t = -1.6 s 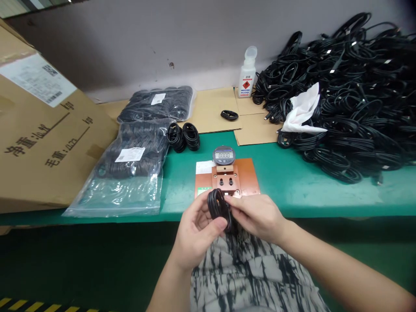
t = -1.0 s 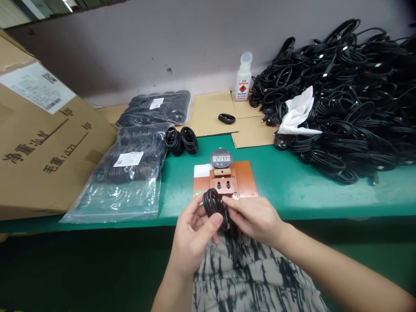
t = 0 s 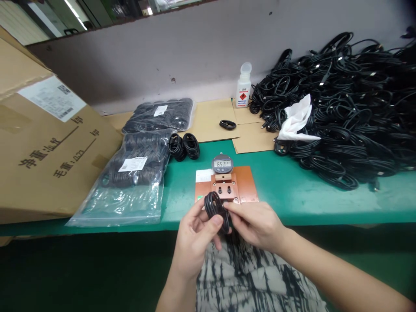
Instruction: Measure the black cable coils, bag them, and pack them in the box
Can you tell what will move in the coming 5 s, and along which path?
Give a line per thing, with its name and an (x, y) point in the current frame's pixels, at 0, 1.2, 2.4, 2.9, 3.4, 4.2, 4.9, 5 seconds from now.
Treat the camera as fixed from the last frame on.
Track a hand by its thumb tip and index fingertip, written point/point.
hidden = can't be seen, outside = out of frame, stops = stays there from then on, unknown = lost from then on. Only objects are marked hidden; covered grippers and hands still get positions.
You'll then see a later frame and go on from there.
black cable coil: (217, 212) (215, 213) (208, 194) (254, 216) (322, 250) (285, 250) (237, 279) (229, 271)
right hand: (234, 214)/(223, 207) (234, 214)/(220, 205) (225, 211)/(220, 201) unknown

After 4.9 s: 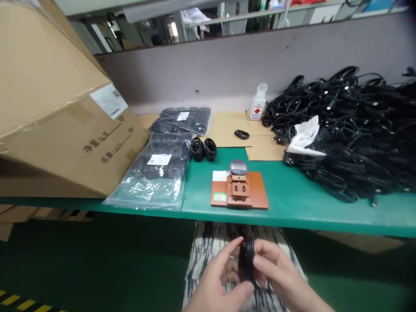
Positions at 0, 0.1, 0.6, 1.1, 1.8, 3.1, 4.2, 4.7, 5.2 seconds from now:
black cable coil: (246, 262) (239, 254) (191, 142) (195, 143) stops
black cable coil: (242, 134) (242, 134) (242, 134) (239, 136) (244, 220) (238, 216) (234, 209) stops
left hand: (252, 285)/(241, 240) (245, 275)/(234, 234) (194, 146)/(186, 136) (199, 158)/(190, 147) (234, 224)/(233, 209) (238, 210)/(237, 206) (230, 202)/(228, 198) (239, 212)/(226, 200) (244, 213)/(224, 200)
right hand: (252, 259)/(249, 261) (247, 250)/(245, 254) (254, 165)/(251, 170) (241, 138)/(239, 134) (258, 224)/(250, 230) (247, 221)/(247, 218) (241, 206)/(240, 206) (242, 207)/(237, 203) (241, 207)/(236, 205)

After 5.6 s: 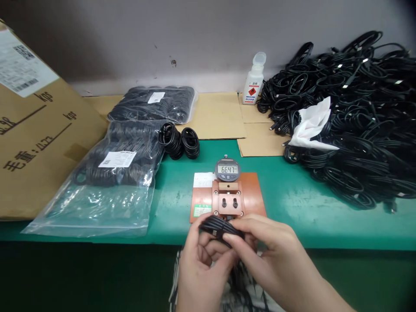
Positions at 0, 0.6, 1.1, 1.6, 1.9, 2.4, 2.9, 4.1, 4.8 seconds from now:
black cable coil: (221, 229) (221, 229) (222, 229) (234, 272) (241, 300) (228, 298) (216, 296) (231, 281) (225, 281)
left hand: (237, 240)/(210, 216) (238, 240)/(212, 217) (236, 240)/(212, 216) (232, 292)/(221, 258) (236, 311)/(228, 270) unknown
right hand: (232, 236)/(224, 235) (230, 235)/(225, 236) (230, 233)/(225, 234) (246, 284)/(239, 275) (253, 297)/(242, 274) unknown

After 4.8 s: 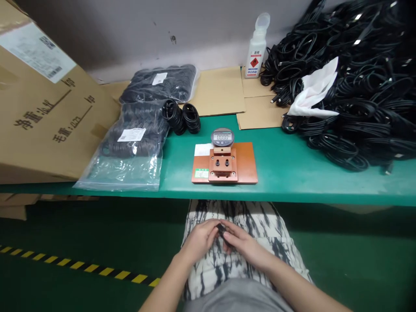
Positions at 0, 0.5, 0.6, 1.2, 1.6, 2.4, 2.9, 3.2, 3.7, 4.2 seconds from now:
black cable coil: (222, 231) (228, 226) (229, 226) (225, 219) (226, 219) (227, 212) (227, 208) (220, 210) (219, 208) (220, 206)
left hand: (216, 228)/(224, 223) (221, 224)/(222, 213) (223, 223)/(224, 213) (220, 217)/(220, 211) (227, 218)/(225, 213) (225, 201)/(229, 206) (220, 197)/(221, 205) (215, 196)/(217, 205) (216, 198)/(217, 196) (218, 198)/(218, 194)
right hand: (223, 232)/(217, 220) (225, 235)/(228, 218) (226, 235)/(228, 214) (229, 220)/(226, 212) (230, 208)/(227, 216) (224, 199)/(225, 194) (227, 196)/(223, 205) (223, 204)/(223, 209) (222, 206)/(221, 203) (223, 208)/(222, 209)

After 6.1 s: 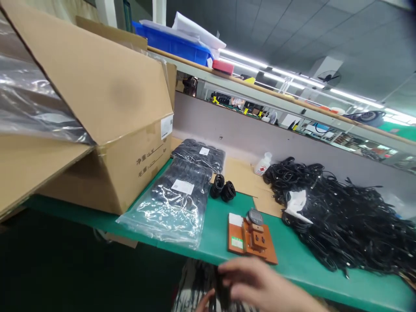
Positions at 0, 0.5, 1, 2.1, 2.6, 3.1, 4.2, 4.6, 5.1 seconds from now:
black cable coil: (222, 290) (211, 273) hidden (274, 259) (283, 266) (276, 270) (273, 288) outside outside
bunch of black cable coils: (228, 192) (227, 192) (242, 185) (289, 248) (282, 263) (279, 270) (274, 291) outside outside
right hand: (232, 282)/(223, 260) (228, 202)/(222, 178) (242, 195)/(237, 176) (321, 281)/(282, 225) (319, 308)/(279, 237) (301, 309)/(272, 241) outside/(262, 254) outside/(268, 286) outside

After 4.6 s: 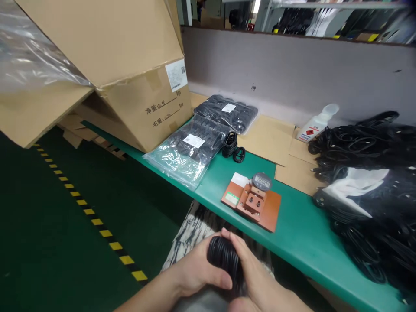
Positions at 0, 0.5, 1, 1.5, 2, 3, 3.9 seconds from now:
black cable coil: (216, 251) (221, 286) (213, 265) (201, 243) (200, 250) (208, 262) (191, 230)
bunch of black cable coils: (229, 259) (237, 294) (222, 266) (210, 245) (208, 252) (216, 264) (196, 231)
left hand: (232, 288)/(235, 242) outside/(254, 277) (233, 309)/(229, 245) (207, 245)/(215, 232) (212, 243)/(216, 237) (218, 262)/(229, 239) (192, 235)/(193, 217)
right hand: outside/(232, 235) outside/(213, 262) (212, 263)/(208, 252) (189, 291)/(206, 218) (194, 295)/(203, 223) (200, 294)/(204, 236) (183, 235)/(191, 213)

